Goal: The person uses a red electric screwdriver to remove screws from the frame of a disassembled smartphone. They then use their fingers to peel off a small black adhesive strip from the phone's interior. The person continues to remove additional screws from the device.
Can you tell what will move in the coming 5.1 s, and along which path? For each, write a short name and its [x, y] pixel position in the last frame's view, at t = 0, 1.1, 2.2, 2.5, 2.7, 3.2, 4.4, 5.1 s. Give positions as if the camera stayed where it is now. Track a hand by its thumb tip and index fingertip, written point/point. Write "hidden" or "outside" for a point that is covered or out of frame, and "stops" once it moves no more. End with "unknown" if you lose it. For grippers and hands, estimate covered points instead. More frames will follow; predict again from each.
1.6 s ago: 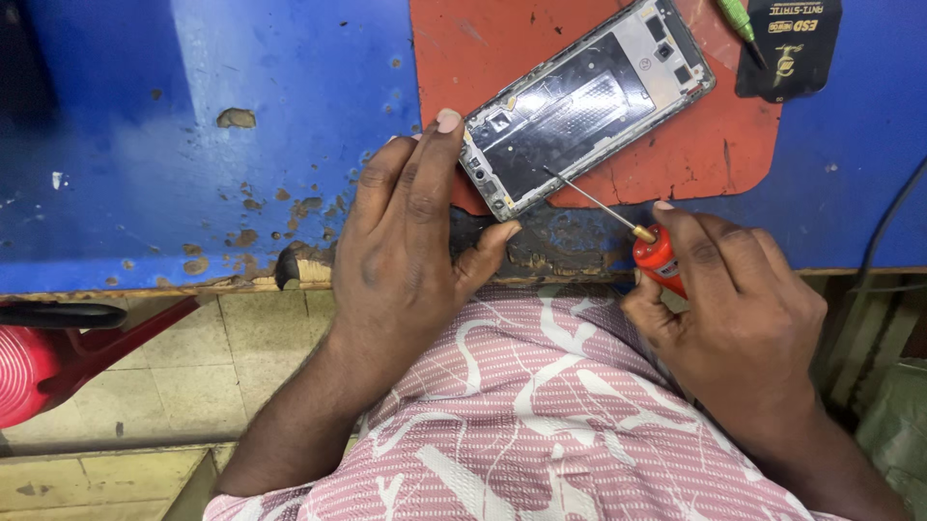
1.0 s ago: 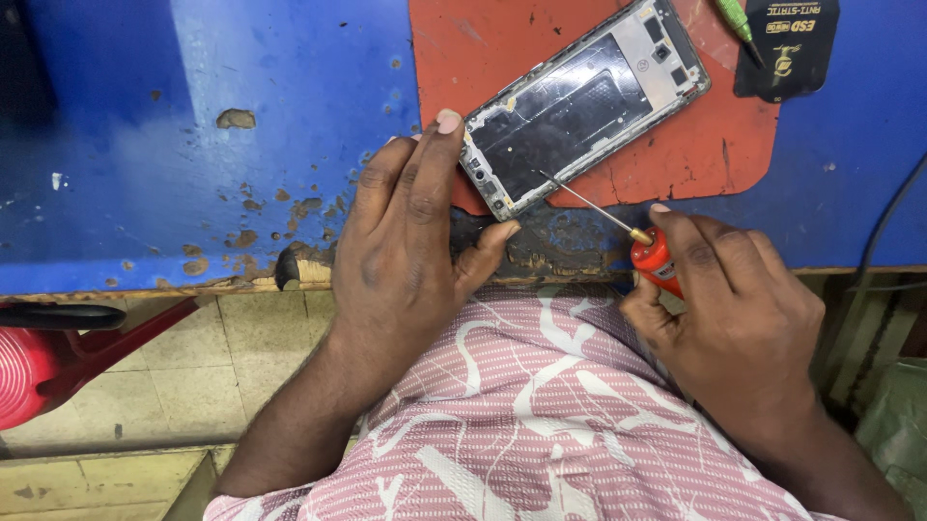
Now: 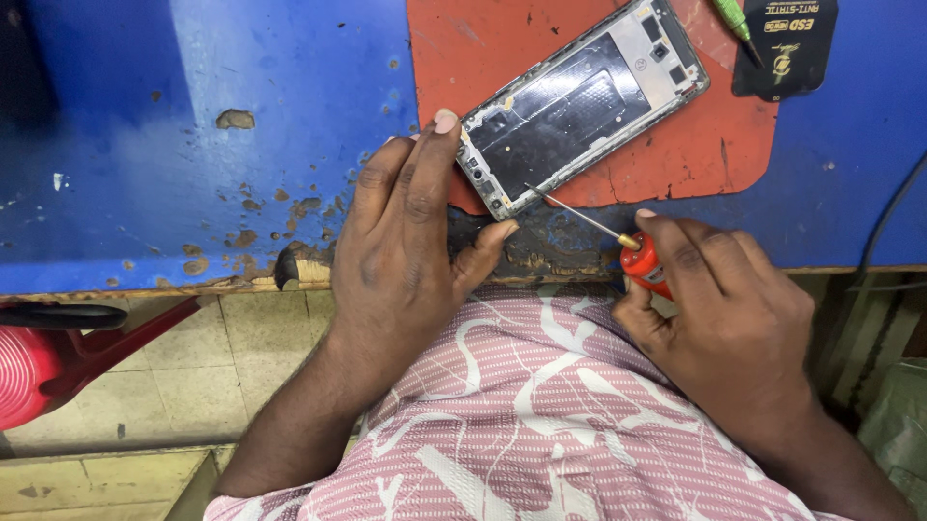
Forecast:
disassembled smartphone frame: [581, 106] [557, 119] [545, 130] [550, 127] stops
red electric screwdriver: [647, 265] [814, 176] [784, 186] [779, 184] [771, 184] [752, 186] [700, 194] [658, 198]
left hand: [510, 227]/[436, 125] [465, 218]/[438, 108] [439, 217]/[425, 100] [446, 212]/[427, 98] [448, 213]/[429, 97] [450, 209]/[423, 102] [442, 214]/[417, 109] [431, 219]/[406, 111]
right hand: [636, 282]/[653, 213] [821, 192]/[807, 129] [810, 200]/[773, 127] [805, 196]/[770, 127] [799, 186]/[761, 129] [779, 188]/[742, 130] [724, 194]/[698, 142] [684, 197]/[651, 151]

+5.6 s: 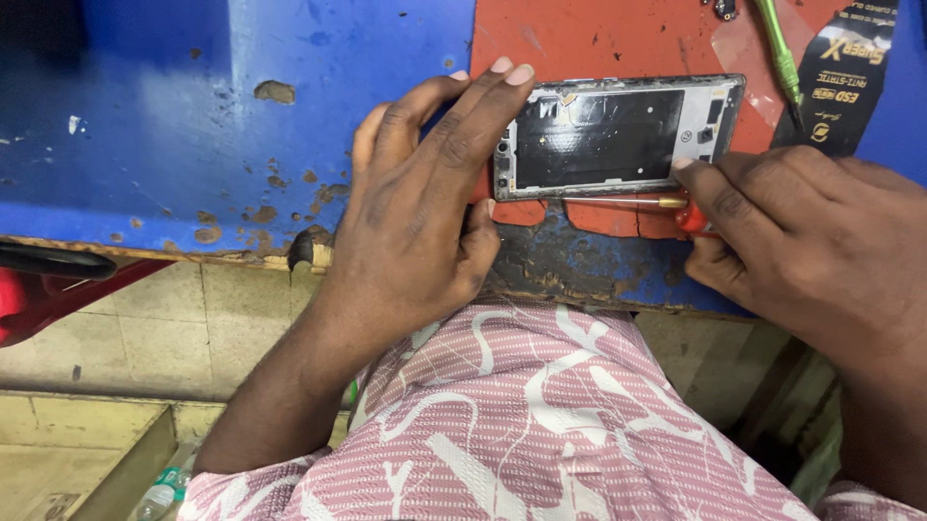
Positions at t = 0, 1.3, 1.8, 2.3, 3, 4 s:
red electric screwdriver: [692, 217] [653, 223] [645, 252] [634, 321] [638, 373] [906, 163]
left hand: [473, 210]/[513, 83] [470, 213]/[515, 86] [471, 211]/[509, 91] [519, 285]/[518, 275] [525, 318]/[501, 325] [426, 83]/[398, 88]
right hand: [704, 226]/[696, 167] [661, 240]/[656, 169] [639, 277]/[646, 201] [621, 352]/[623, 273] [631, 385]/[634, 326] [884, 189]/outside

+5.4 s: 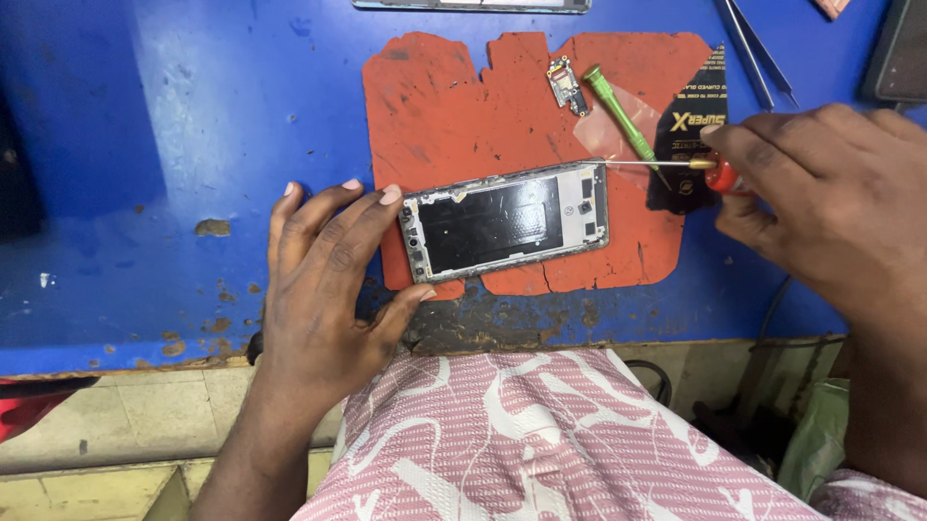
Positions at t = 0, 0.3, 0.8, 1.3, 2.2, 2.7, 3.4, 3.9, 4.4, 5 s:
disassembled smartphone frame: [504, 220] [506, 220] [508, 223] [508, 222] [511, 227] [512, 228] [517, 228] [519, 230] [520, 232] [546, 236]
red electric screwdriver: [721, 177] [711, 180] [694, 184] [667, 189] [635, 195] [617, 199] [664, 205] [625, 210] [661, 200] [679, 238]
left hand: [430, 293]/[394, 196] [430, 293]/[394, 195] [432, 293]/[395, 199] [429, 295]/[392, 199] [431, 297]/[394, 204] [431, 300]/[397, 205] [434, 304]/[404, 207] [439, 304]/[400, 210] [445, 309]/[405, 202] [458, 278]/[454, 229]
right hand: [736, 185]/[718, 133] [737, 179]/[714, 139] [714, 186]/[693, 143] [685, 200]/[662, 148] [644, 213]/[628, 150] [631, 217]/[610, 154] [692, 208]/[662, 163] [640, 215]/[616, 161] [649, 218]/[641, 144] [629, 240]/[665, 190]

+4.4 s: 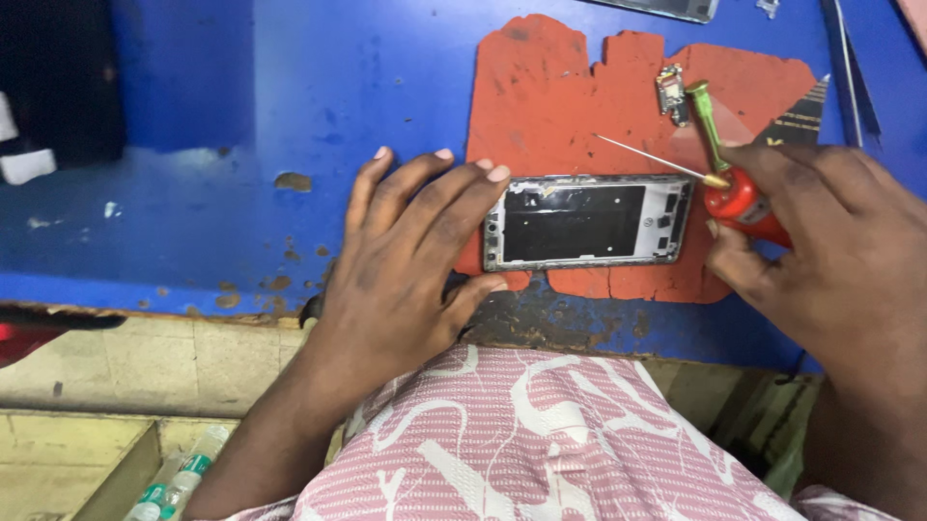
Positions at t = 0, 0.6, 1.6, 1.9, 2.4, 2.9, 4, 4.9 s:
disassembled smartphone frame: [585, 223] [617, 233] [584, 241] [575, 237] [531, 179] [520, 182] stops
red electric screwdriver: [744, 204] [758, 244] [651, 314] [648, 325] [718, 266] [722, 249] [721, 252] [700, 258]
left hand: [508, 288]/[497, 173] [523, 260]/[542, 206] [579, 227]/[533, 152] [580, 240]/[569, 175] [550, 179]/[571, 137] [538, 175]/[595, 124] [548, 177]/[599, 129] [547, 170]/[604, 127]
right hand: [724, 222]/[737, 146] [704, 241]/[750, 195] [650, 340]/[611, 274] [656, 331]/[614, 269] [711, 267]/[718, 229] [716, 253]/[722, 215] [717, 255]/[721, 217] [696, 274]/[703, 225]

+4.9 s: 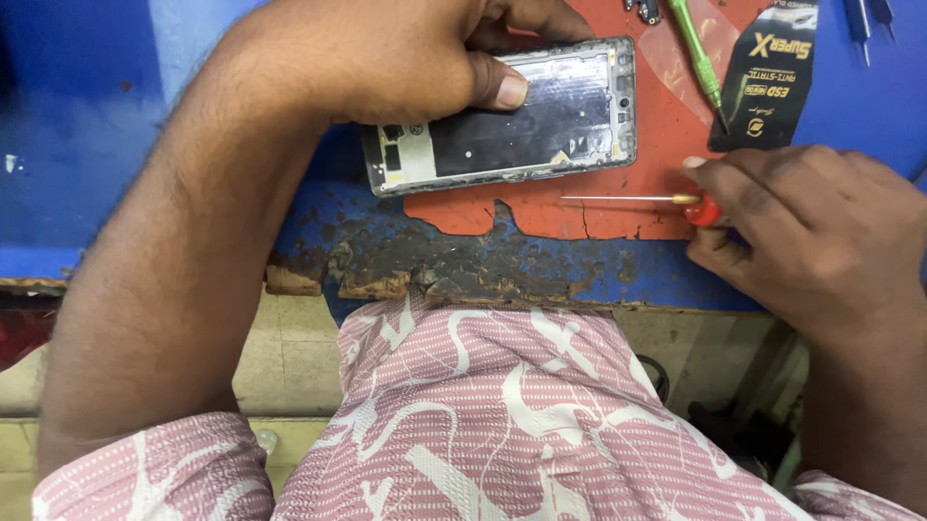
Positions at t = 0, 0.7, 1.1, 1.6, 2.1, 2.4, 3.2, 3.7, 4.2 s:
disassembled smartphone frame: [498, 117] [505, 122] [501, 125] [503, 126] [507, 125] [532, 85] [529, 43] stops
red electric screwdriver: [705, 211] [706, 192] [677, 193] [654, 196] [615, 204] [628, 202] [669, 167] [667, 168] [670, 160]
left hand: [526, 107]/[593, 51] [532, 118]/[585, 41] [524, 119]/[580, 47] [530, 118]/[584, 49] [530, 111]/[578, 42] [546, 58]/[557, 13] outside outside outside/[508, 0]
right hand: [700, 231]/[710, 170] [704, 196]/[703, 146] [665, 218]/[676, 148] [642, 222]/[651, 151] [611, 209]/[613, 154] [621, 215]/[623, 162] [641, 169]/[676, 114] [636, 174]/[675, 118] [641, 173]/[676, 104]

